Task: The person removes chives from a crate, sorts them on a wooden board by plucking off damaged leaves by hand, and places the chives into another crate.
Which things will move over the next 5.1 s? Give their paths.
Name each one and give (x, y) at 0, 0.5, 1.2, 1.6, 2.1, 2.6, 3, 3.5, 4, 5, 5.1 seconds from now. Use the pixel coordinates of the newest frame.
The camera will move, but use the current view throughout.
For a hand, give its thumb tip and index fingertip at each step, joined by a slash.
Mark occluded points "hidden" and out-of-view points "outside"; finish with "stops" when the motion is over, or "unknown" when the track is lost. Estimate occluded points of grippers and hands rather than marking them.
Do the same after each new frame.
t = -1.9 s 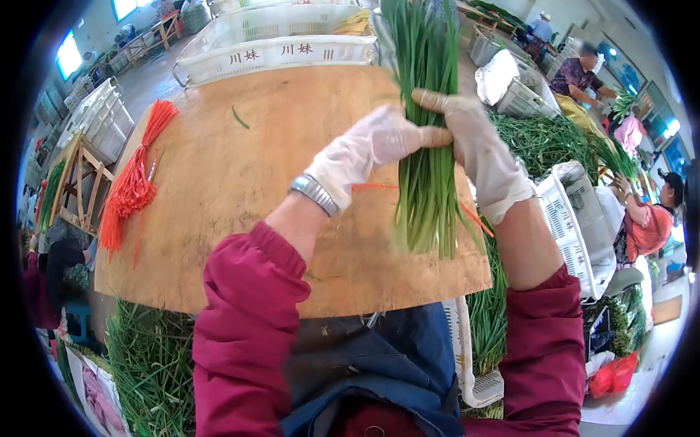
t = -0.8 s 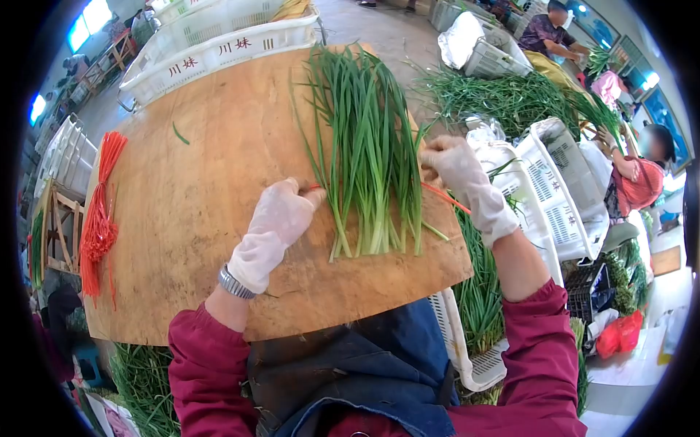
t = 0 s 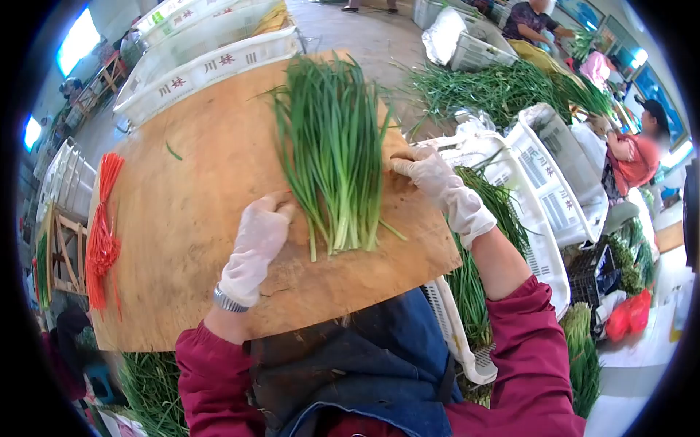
bunch of unsorted chives: hidden hidden hidden hidden hidden (489, 210) (486, 212) (480, 194) (477, 203) (504, 204) (516, 200)
red plastic tie: (344, 185) (403, 176) stops
left hand: (286, 204)/(286, 196) (394, 326)/(402, 319) (417, 312)/(421, 312) (457, 303)/(463, 278) (449, 291)/(454, 278) (453, 285)/(453, 277) (451, 290)/(457, 275) (447, 296)/(452, 283) (449, 289)/(451, 281) (453, 292)/(452, 280) (466, 290)/(463, 276)
right hand: (390, 162)/(388, 161) (547, 256)/(542, 256) (474, 327)/(491, 324) (500, 257)/(510, 253) (455, 179)/(465, 171) (457, 181)/(466, 177) (457, 183)/(461, 179) (469, 169)/(467, 162) (450, 182)/(450, 176) (495, 169)/(497, 162) (512, 166)/(514, 157)

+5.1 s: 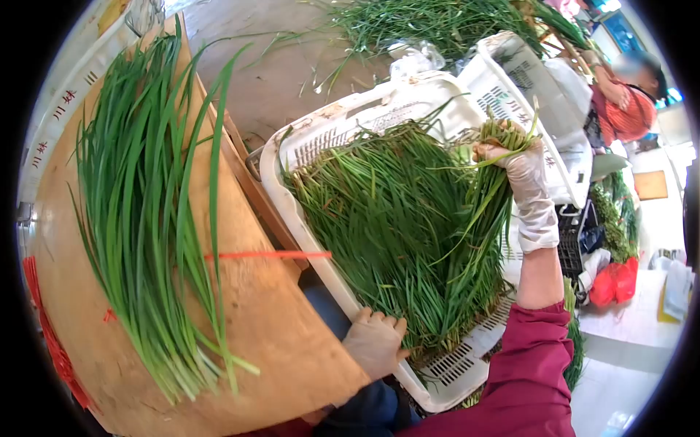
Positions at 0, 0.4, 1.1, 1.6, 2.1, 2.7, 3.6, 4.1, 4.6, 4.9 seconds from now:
bunch of unsorted chives: (485, 213) hidden outside outside outside outside hidden hidden hidden hidden
left hand: (403, 349)/(398, 328) outside/(432, 435) outside outside outside outside unknown

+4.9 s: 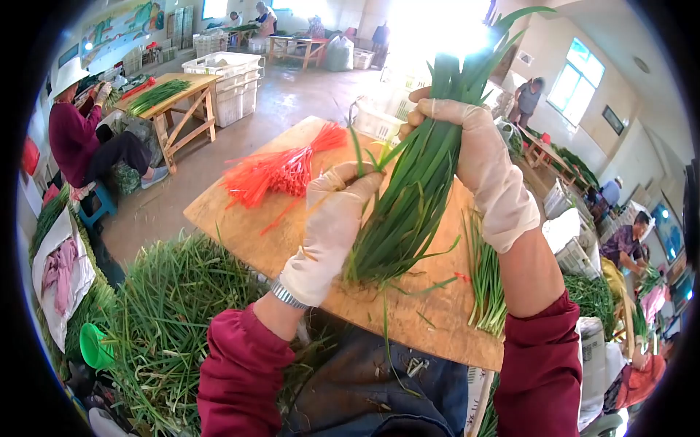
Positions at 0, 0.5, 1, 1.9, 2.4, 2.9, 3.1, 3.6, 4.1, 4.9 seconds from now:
bunch of unsorted chives: (421, 175) (412, 187) (418, 196) (400, 193) (376, 267) (403, 287) (410, 292) (417, 299) (418, 306) (413, 308)
few yellowed chive leaves: (370, 169) (298, 235) (274, 289) hidden hidden hidden hidden hidden hidden hidden
long green chive leaf: hidden hidden hidden hidden (319, 259) (338, 265) stops
pale yellow-green chive leaf: hidden hidden hidden hidden hidden hidden hidden (405, 303) (403, 318) (398, 322)
left hand: (374, 180)/(377, 170) (292, 200)/(298, 192) (307, 289)/(302, 282) (313, 288)/(311, 252) (227, 376)/(217, 350) (172, 366)/(159, 332) (153, 353)/(139, 337) (332, 303)/(318, 305) (219, 334)/(204, 328) (320, 360)/(308, 338)
right hand: (428, 100)/(415, 100) (425, 98)/(420, 101) (443, 102)/(442, 104) (469, 95)/(457, 95) (443, 197)/(440, 204) (472, 219)/(471, 224) (482, 223)/(476, 223) (495, 231)/(485, 227) (501, 239)/(491, 234) (488, 239)/(479, 236)

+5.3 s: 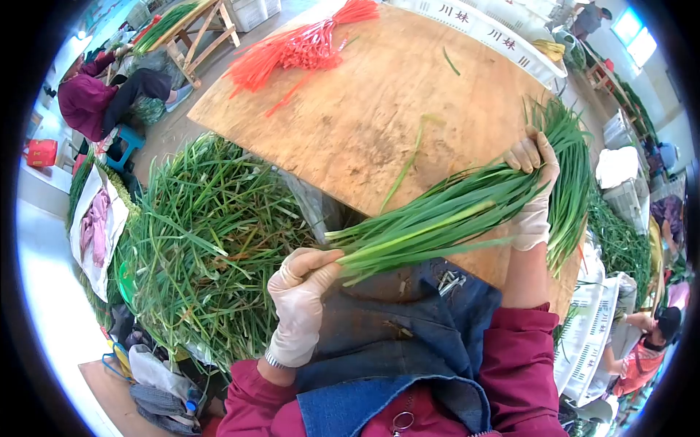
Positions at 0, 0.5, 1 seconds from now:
pale yellow-green chive leaf: (421, 232) (231, 215) hidden
left hand: (336, 269)/(336, 255) (205, 271)/(205, 263) (372, 242)/(359, 243)
right hand: (545, 136)/(532, 128) (549, 146)/(538, 136) (576, 156)/(564, 143)

